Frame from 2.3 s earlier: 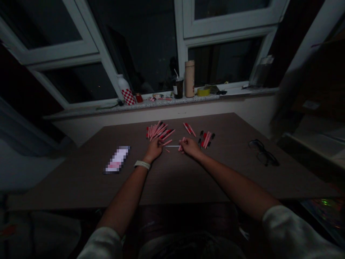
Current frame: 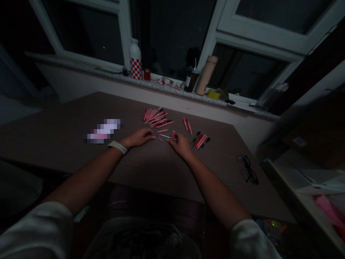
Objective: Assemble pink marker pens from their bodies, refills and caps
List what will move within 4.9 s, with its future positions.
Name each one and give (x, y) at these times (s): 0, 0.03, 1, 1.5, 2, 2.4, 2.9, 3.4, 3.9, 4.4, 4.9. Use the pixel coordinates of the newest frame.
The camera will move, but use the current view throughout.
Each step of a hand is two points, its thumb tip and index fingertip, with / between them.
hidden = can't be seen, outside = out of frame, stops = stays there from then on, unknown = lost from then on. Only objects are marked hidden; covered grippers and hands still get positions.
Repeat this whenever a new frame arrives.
left hand: (156, 138)/(154, 138) (157, 137)/(154, 137) (162, 135)/(162, 135) (164, 136)/(163, 136) (161, 140)/(162, 140) (163, 135)/(164, 135) (162, 132)/(160, 132) (163, 135)/(163, 134) stops
right hand: (167, 140)/(171, 138) (167, 140)/(171, 138) (164, 139)/(164, 134) (167, 139)/(165, 137) (169, 137)/(168, 135) (169, 138)/(168, 138) (168, 139)/(168, 141) stops

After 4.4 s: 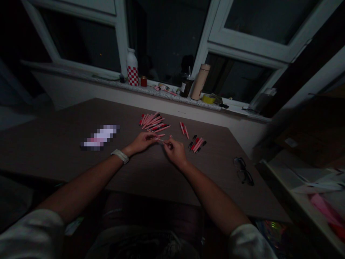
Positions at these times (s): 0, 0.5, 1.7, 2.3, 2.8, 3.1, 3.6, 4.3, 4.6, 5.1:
pink pen grip section: (171, 138) (171, 138) (171, 138) (172, 138) (173, 138) (172, 141) (172, 141) (172, 142) (170, 143) (166, 145)
right hand: (164, 144)/(163, 146) (162, 143)/(163, 145) (171, 136)/(174, 135) (168, 139)/(170, 139) (167, 138)/(172, 138) (165, 139)/(170, 139) (164, 139)/(169, 140) (163, 141)/(168, 141) (162, 142)/(167, 143) (158, 146)/(161, 144)

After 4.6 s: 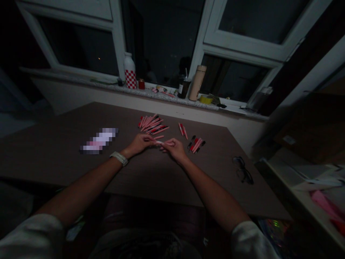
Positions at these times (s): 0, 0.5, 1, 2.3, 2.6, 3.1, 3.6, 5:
left hand: (158, 144)/(155, 144) (157, 136)/(155, 142) (153, 139)/(154, 136) (153, 142)/(152, 142) (152, 141)/(151, 141) (153, 140)/(151, 141) (153, 140)/(153, 140) (156, 141)/(156, 141)
right hand: (161, 144)/(166, 144) (157, 147)/(160, 146) (165, 140)/(169, 141) (174, 141)/(171, 139) (170, 144)/(170, 141) (169, 144)/(169, 141) (169, 145)/(168, 144) (167, 143)/(168, 144)

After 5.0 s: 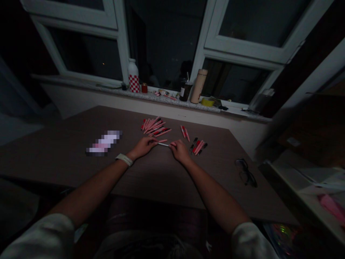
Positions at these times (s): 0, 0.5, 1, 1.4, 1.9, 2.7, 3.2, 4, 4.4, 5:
white pen refill: (164, 145) (163, 144) (163, 139) (163, 140) (162, 143) (163, 144) (163, 145) (166, 139) stops
pink pen barrel: (162, 141) (162, 141) (162, 141) (162, 141) (162, 141) (162, 141) (162, 141) (162, 141) (162, 143) (160, 149)
pink pen grip section: (174, 144) (174, 144) (175, 141) (173, 142) (171, 145) (167, 148) (166, 148) (169, 144) stops
right hand: (170, 146)/(170, 146) (170, 144)/(171, 147) (173, 140)/(172, 142) (171, 142)/(169, 144) (168, 146)/(167, 142) (165, 146)/(161, 148) (164, 146)/(162, 152) (168, 142)/(165, 145) stops

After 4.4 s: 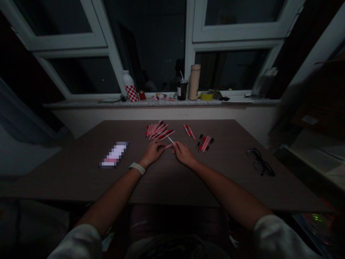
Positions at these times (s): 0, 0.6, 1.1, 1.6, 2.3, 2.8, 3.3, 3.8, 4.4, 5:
pink pen barrel: (168, 146) (166, 153) (164, 149) (157, 140) (159, 142) (164, 148) (166, 149) stops
pink pen grip section: (175, 145) (175, 145) (175, 144) (174, 146) (174, 148) (172, 151) stops
left hand: (166, 148)/(166, 147) (168, 151)/(167, 149) (168, 150)/(165, 150) (161, 139)/(159, 141) (163, 143)/(162, 142) (168, 150)/(165, 146) (164, 143)/(161, 148) (165, 145)/(162, 149) (165, 147)/(165, 144) (166, 147)/(165, 148)
right hand: (174, 144)/(172, 148) (174, 144)/(173, 148) (175, 144)/(173, 147) (173, 146)/(172, 150) (172, 148)/(171, 150) (170, 152)/(167, 151) stops

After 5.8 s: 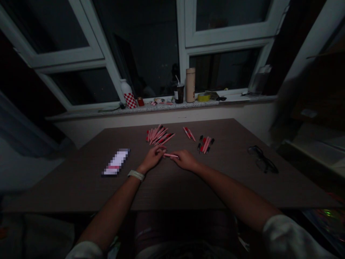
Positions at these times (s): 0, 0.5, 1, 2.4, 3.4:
pink pen grip section: (176, 156) (175, 156) (174, 156) (176, 154) (177, 147)
left hand: (166, 151)/(166, 149) (165, 148)/(163, 158) (167, 151)/(163, 159) (165, 149)/(164, 159) (164, 147)/(165, 154)
right hand: (171, 158)/(168, 156) (171, 158)/(167, 155) (170, 157)/(167, 155) (170, 156)/(169, 154) (179, 140)/(175, 145)

